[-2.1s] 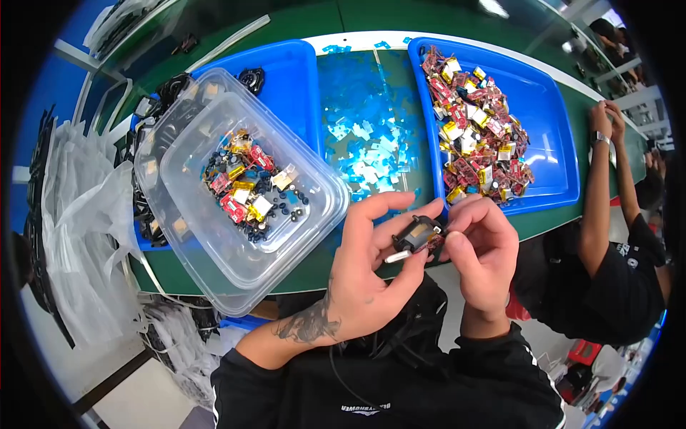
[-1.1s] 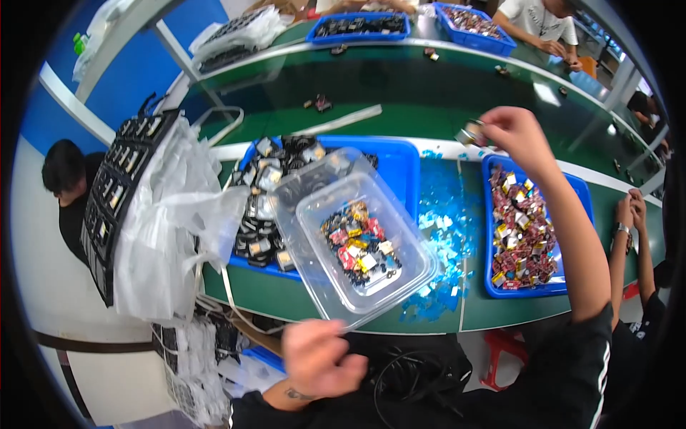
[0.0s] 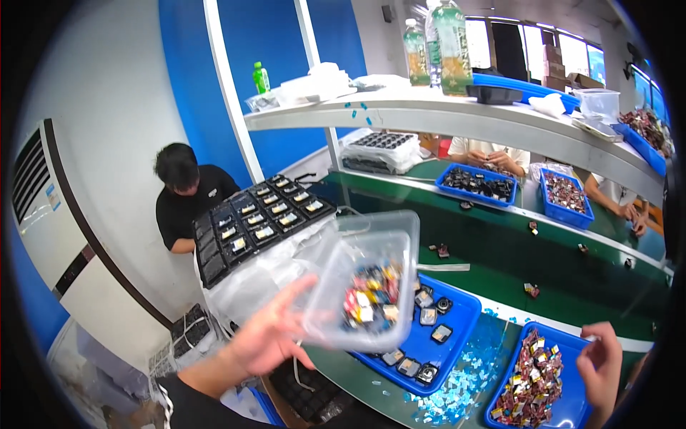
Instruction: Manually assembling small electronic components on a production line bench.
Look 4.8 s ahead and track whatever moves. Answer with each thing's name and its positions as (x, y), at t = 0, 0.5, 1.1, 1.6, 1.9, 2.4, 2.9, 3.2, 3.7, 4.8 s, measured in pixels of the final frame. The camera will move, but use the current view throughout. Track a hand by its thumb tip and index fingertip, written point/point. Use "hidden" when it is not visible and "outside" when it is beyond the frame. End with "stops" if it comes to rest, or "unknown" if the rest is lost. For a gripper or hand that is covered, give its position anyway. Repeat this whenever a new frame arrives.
clear plastic tub of small parts: (364, 283) (348, 96) hidden hidden hidden hidden hidden hidden hidden hidden
black square watch case: (428, 316) (428, 316) (428, 316) (428, 316) (480, 384) (461, 368) (458, 352) (460, 344) (458, 357) (459, 358)
left hand: (293, 320)/(311, 279) (286, 90)/(320, 93) (417, 251)/(411, 245) (400, 321)/(410, 316) (458, 381)/(479, 380) (456, 365)/(469, 361) (456, 360)/(469, 342) (463, 375)/(472, 363) (460, 384)/(462, 376) (460, 369)/(474, 358)
right hand: (581, 363)/(585, 336) (566, 427)/(577, 407) outside outside/(551, 428) (498, 404)/(508, 383) (462, 377)/(464, 372) (555, 361)/(556, 355) (488, 377)/(490, 372) (468, 376)/(474, 374) (483, 385)/(492, 380)

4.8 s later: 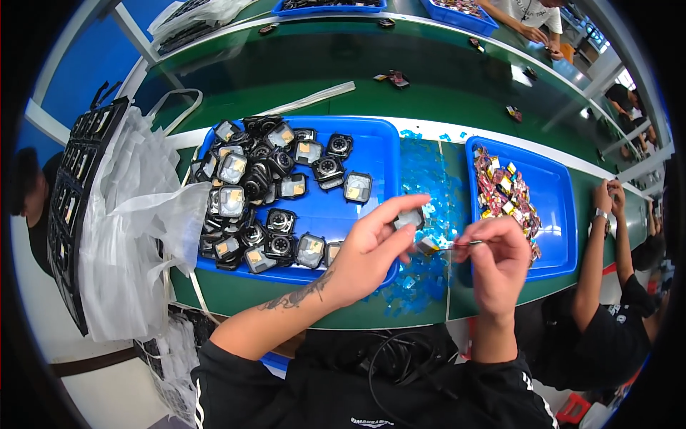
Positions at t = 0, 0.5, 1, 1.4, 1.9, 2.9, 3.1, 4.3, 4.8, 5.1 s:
black square watch case: (407, 219) (422, 222) (419, 221) (420, 225) (416, 215) (421, 246) (426, 244) (426, 136) (455, 86) (455, 86)
red circuit board with battery: (452, 246) (422, 243) (415, 248) (415, 259) (425, 245) (442, 258) (439, 248) (421, 141) (449, 85) (449, 85)
black square watch case: (328, 172) (328, 172) (328, 172) (328, 172) (328, 172) (328, 172) (328, 172) hidden (353, 170) (383, 199)
left hand: (419, 237)/(427, 210) (414, 242)/(423, 196) (414, 244)/(427, 204) (412, 245)/(423, 206) (413, 231)/(416, 179) (421, 274)/(430, 266) (425, 265)/(443, 232) (338, 165)/(339, 128) (354, 184)/(349, 147) (382, 203)/(393, 199)
right hand: (466, 251)/(475, 240) (433, 237)/(436, 228) (427, 236)/(430, 233) (425, 235)/(451, 237) (435, 259)/(452, 227) (450, 265)/(453, 250) (445, 251)/(454, 234) (440, 134)/(440, 111) (454, 86)/(459, 80) (492, 159)/(495, 153)

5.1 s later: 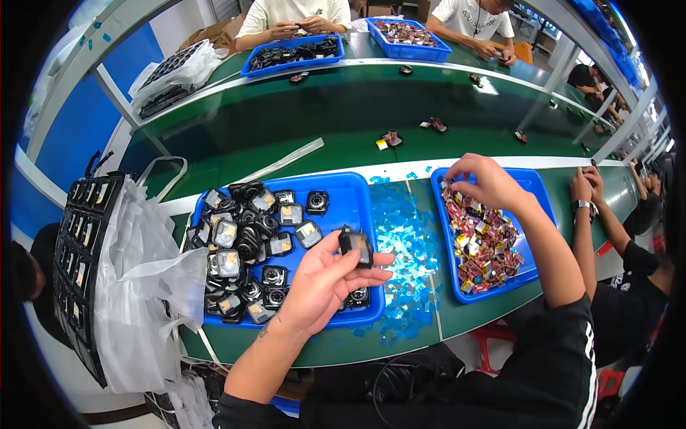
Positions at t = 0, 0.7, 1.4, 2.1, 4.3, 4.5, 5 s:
black square watch case: (356, 248) (354, 248) (362, 254) (376, 260) (228, 309) (232, 311) (237, 316)
red circuit board with battery: hidden (484, 201) (424, 284) (410, 284) (275, 342) (276, 344) (277, 348)
left hand: (356, 251)/(365, 246) (368, 259)/(367, 222) (396, 278)/(394, 262) (397, 285)/(400, 274) (240, 327)/(257, 320) (243, 331)/(259, 322) (254, 338)/(268, 325)
right hand: (456, 186)/(458, 179) (492, 191)/(490, 194) (429, 285)/(436, 277) (409, 290)/(416, 285) (390, 243)/(385, 226) (371, 228)/(359, 219) (362, 229)/(357, 227)

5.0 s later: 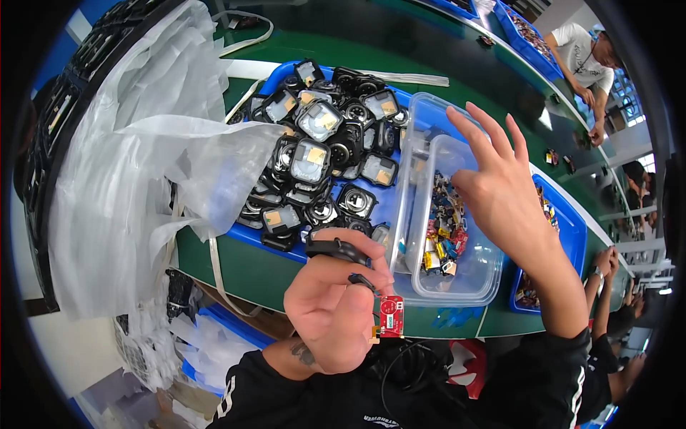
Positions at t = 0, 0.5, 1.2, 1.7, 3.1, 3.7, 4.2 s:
black square watch case: (337, 250) (303, 246) (284, 253) (354, 187) (494, 230) (497, 242) (517, 237)
red circuit board with battery: (390, 316) (359, 303) (322, 289) (379, 225) (523, 255) (523, 268) (527, 274)
left hand: (358, 294)/(375, 276) (323, 281)/(343, 273) (293, 264)/(309, 261) (333, 173)/(361, 175) (512, 256)/(509, 253) (509, 267)/(504, 270) (516, 284)/(521, 269)
right hand: (474, 194)/(473, 189) (528, 177)/(522, 168) unknown

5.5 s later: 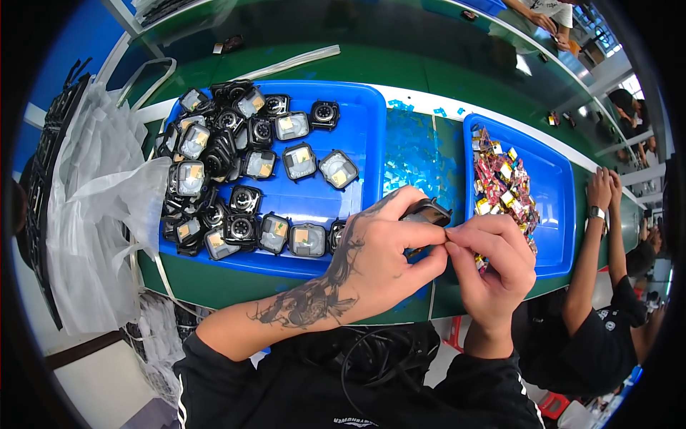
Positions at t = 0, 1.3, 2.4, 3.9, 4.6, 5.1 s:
black square watch case: (427, 214) (428, 228) (425, 219) (434, 228) (429, 218) (436, 226)
red circuit board with battery: (447, 235) (455, 250) (459, 243) (465, 245) (463, 250) (471, 248)
left hand: (436, 251)/(440, 236) (437, 257)/(448, 241) (436, 247)/(454, 230) (439, 252)/(463, 236) (440, 253)/(454, 236) (442, 262)/(463, 242)
right hand: (450, 243)/(456, 232) (451, 258)/(462, 246) (454, 251)/(468, 244) (457, 248)/(471, 246) (456, 255)/(470, 252) (459, 252)/(475, 249)

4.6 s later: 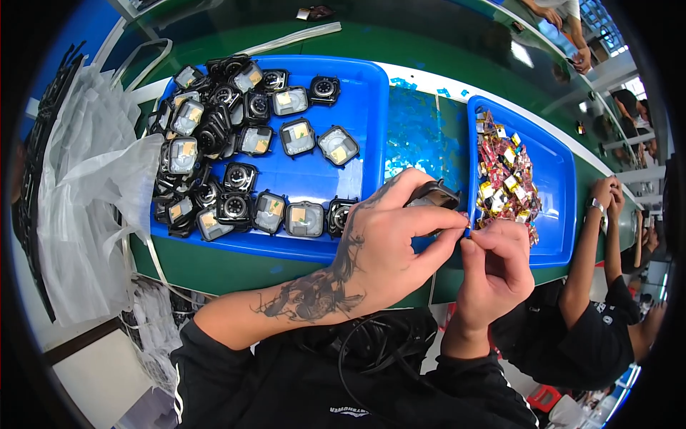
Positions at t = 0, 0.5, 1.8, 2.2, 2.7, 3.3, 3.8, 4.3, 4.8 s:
black square watch case: (433, 197) (440, 206) (442, 219) (445, 226) (442, 223) (446, 228) (443, 236) (440, 230) (448, 244)
red circuit board with battery: (467, 232) (476, 230) (472, 234) (476, 237) (473, 238) (478, 241) (474, 252) (469, 249) (468, 253)
left hand: (444, 234)/(459, 216) (446, 244)/(468, 223) (444, 241)/(464, 227) (445, 248)/(467, 232) (443, 246)/(466, 230) (445, 251)/(468, 236) (443, 259)/(469, 249) (443, 254)/(463, 242) (438, 260)/(461, 249)
right hand: (459, 237)/(475, 234) (462, 234)/(480, 231) (458, 239)/(478, 235) (456, 242)/(479, 238) (458, 242)/(479, 242) (461, 245)/(482, 243) (471, 261)/(476, 251) (463, 260)/(473, 245) (467, 257)/(473, 249)

